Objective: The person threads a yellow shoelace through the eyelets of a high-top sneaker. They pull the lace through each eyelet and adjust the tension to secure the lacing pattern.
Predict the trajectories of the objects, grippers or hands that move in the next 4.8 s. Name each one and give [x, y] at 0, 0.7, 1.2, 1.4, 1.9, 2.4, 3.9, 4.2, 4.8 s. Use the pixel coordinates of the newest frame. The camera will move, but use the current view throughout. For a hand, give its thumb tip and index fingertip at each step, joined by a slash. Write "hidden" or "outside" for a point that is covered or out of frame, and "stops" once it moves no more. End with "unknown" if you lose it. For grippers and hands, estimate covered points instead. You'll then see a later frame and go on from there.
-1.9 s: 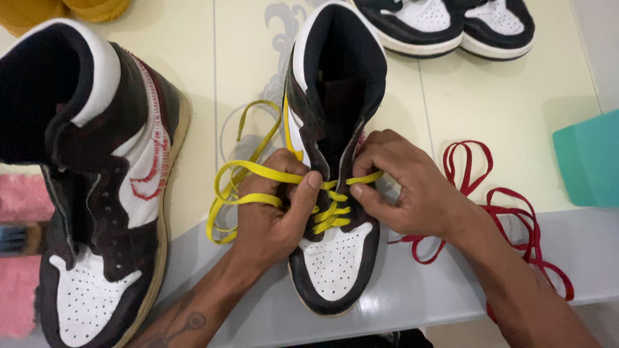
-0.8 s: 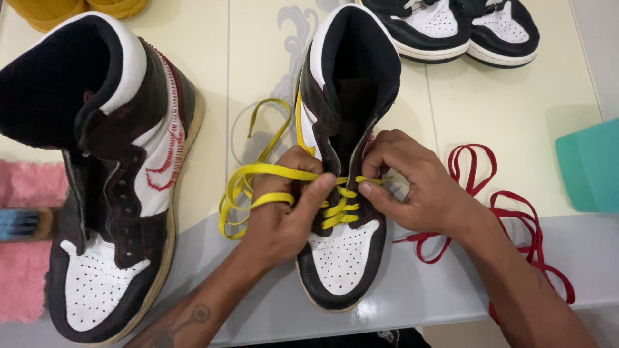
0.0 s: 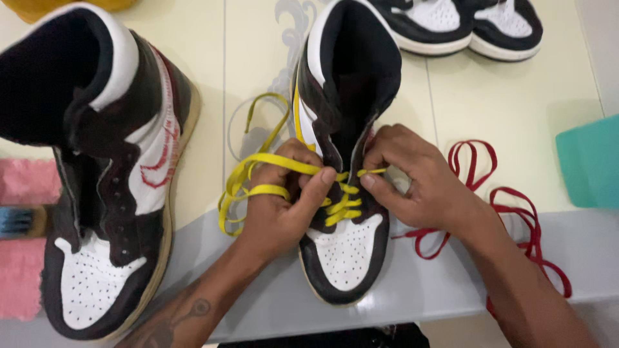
left hand: [331, 169]/[320, 179] [315, 165]/[311, 177] [336, 173]/[325, 184] [335, 171]/[324, 184] [334, 174]/[322, 186] [320, 161]/[318, 177] [311, 160]/[311, 176] [297, 153]/[298, 176] [337, 178]/[324, 183]

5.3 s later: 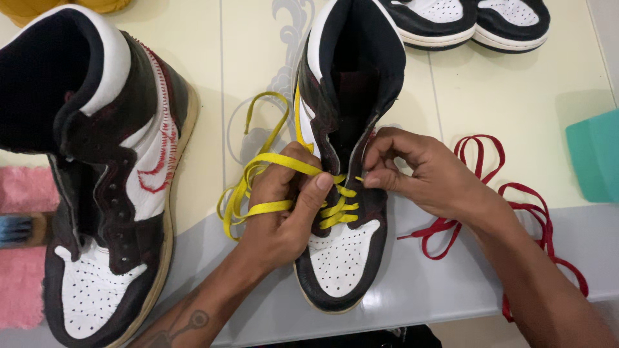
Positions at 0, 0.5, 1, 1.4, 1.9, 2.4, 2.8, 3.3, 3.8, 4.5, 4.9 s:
yellow shoelace: [285, 172] [292, 174] [287, 172] [286, 169] [284, 181] [256, 181] [265, 189] [282, 207] [283, 206] [291, 205] [292, 204]
left hand: [327, 174]/[318, 185] [320, 177]/[316, 187] [322, 175]/[316, 185] [304, 165]/[308, 173] [313, 179]/[314, 188] [267, 136]/[255, 157] [270, 146]/[254, 222] [318, 208]/[302, 205] [311, 196]/[304, 197] [317, 201]/[308, 200] [316, 201]/[307, 200]
right hand: [363, 179]/[369, 171] [353, 180]/[370, 159] [361, 175]/[356, 154] [363, 176]/[370, 157] [369, 177]/[371, 161] [362, 178]/[357, 150] [348, 204]/[363, 194] [345, 196]/[350, 187] [346, 211]/[354, 188] [353, 193]/[364, 194] [349, 194]/[358, 192]

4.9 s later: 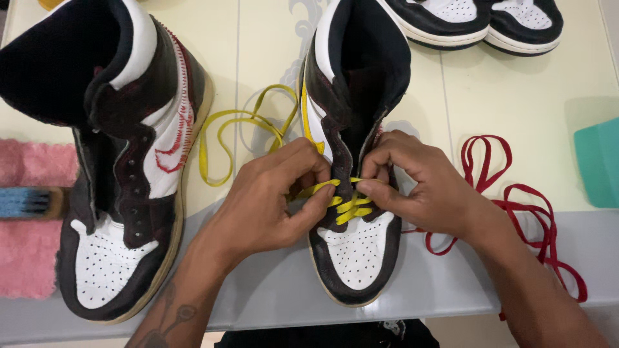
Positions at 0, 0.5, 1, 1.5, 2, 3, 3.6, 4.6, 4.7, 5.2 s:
yellow shoelace: [305, 190] [307, 192] [313, 191] [317, 191] [320, 193] [335, 190] [333, 192] [339, 194] stops
left hand: [329, 187]/[321, 186] [330, 191]/[321, 190] [331, 190]/[325, 188] [331, 191]/[325, 193] [330, 191]/[324, 189] [333, 191]/[325, 191] [329, 190]/[323, 190] [331, 183]/[324, 183] [343, 194]/[324, 189] [332, 179]/[327, 180]
right hand: [360, 183]/[369, 183] [365, 182]/[374, 184] [367, 177]/[379, 182] [370, 178]/[379, 186] [367, 180]/[371, 185] [392, 180]/[394, 190] [371, 179]/[379, 184] [376, 178]/[382, 182] [401, 169]/[405, 177] [393, 165]/[390, 171]

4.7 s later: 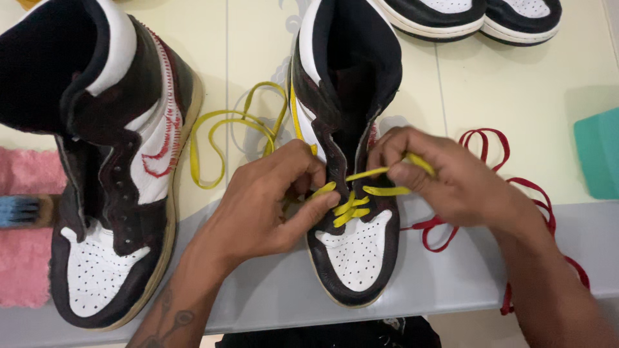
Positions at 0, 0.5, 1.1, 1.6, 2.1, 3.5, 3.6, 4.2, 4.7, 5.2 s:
left hand: [334, 195]/[314, 191] [322, 181]/[317, 182] [312, 179]/[307, 182] [320, 188]/[313, 191] [318, 187]/[316, 187] [320, 174]/[335, 161] [319, 174]/[333, 164] [323, 202]/[340, 159] [319, 203]/[333, 167] [324, 197]/[336, 163]
right hand: [392, 168]/[397, 176] [384, 164]/[382, 170] [380, 165]/[382, 172] [381, 167]/[386, 176] [410, 133]/[408, 144] [382, 162]/[391, 174] [415, 125]/[423, 138] [389, 157]/[401, 160] [405, 141]/[413, 152] [391, 168]/[411, 184]

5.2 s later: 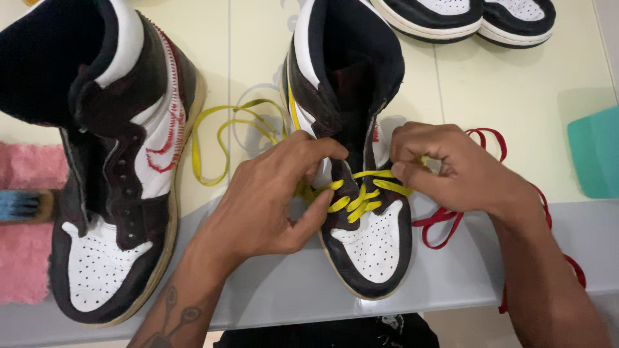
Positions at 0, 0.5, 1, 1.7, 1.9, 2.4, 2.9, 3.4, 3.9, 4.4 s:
left hand: [328, 193]/[340, 159] [319, 168]/[336, 160] [321, 172]/[334, 161] [321, 170]/[335, 163] [320, 170]/[335, 164] [321, 170]/[335, 163] [329, 198]/[337, 163] [323, 204]/[340, 161] [319, 198]/[340, 159] [314, 196]/[341, 157]
right hand: [393, 165]/[412, 181] [395, 149]/[386, 163] [389, 172]/[404, 182] [372, 180]/[382, 170] [388, 160]/[399, 171] [372, 175]/[380, 179] [370, 179]/[380, 171] [369, 176]/[380, 173] [372, 185]/[381, 177] [379, 186]/[380, 181]

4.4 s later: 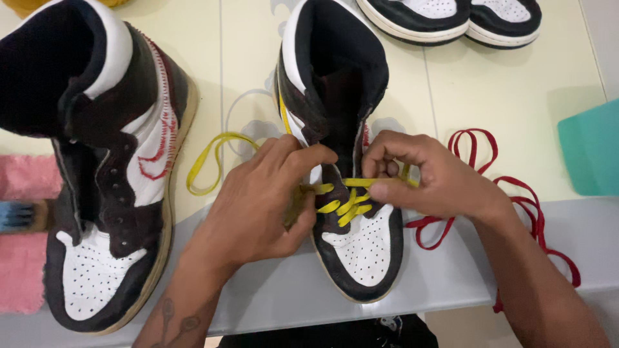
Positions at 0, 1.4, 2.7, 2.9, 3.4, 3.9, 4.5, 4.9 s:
yellow shoelace: [336, 191] [339, 191] [340, 195] [342, 195] [351, 196] stops
left hand: [305, 199]/[330, 160] [318, 194]/[329, 164] [335, 201]/[338, 145] [334, 196]/[340, 148] [345, 202]/[344, 193] [349, 209]/[346, 194] [333, 204]/[342, 211] [333, 196]/[338, 204]
right hand: [369, 188]/[371, 183] [366, 183]/[383, 193] [374, 155]/[375, 155] [387, 142]/[407, 160] [369, 159]/[389, 176] [375, 164]/[389, 175] [385, 163]/[392, 176] [382, 160]/[403, 173]

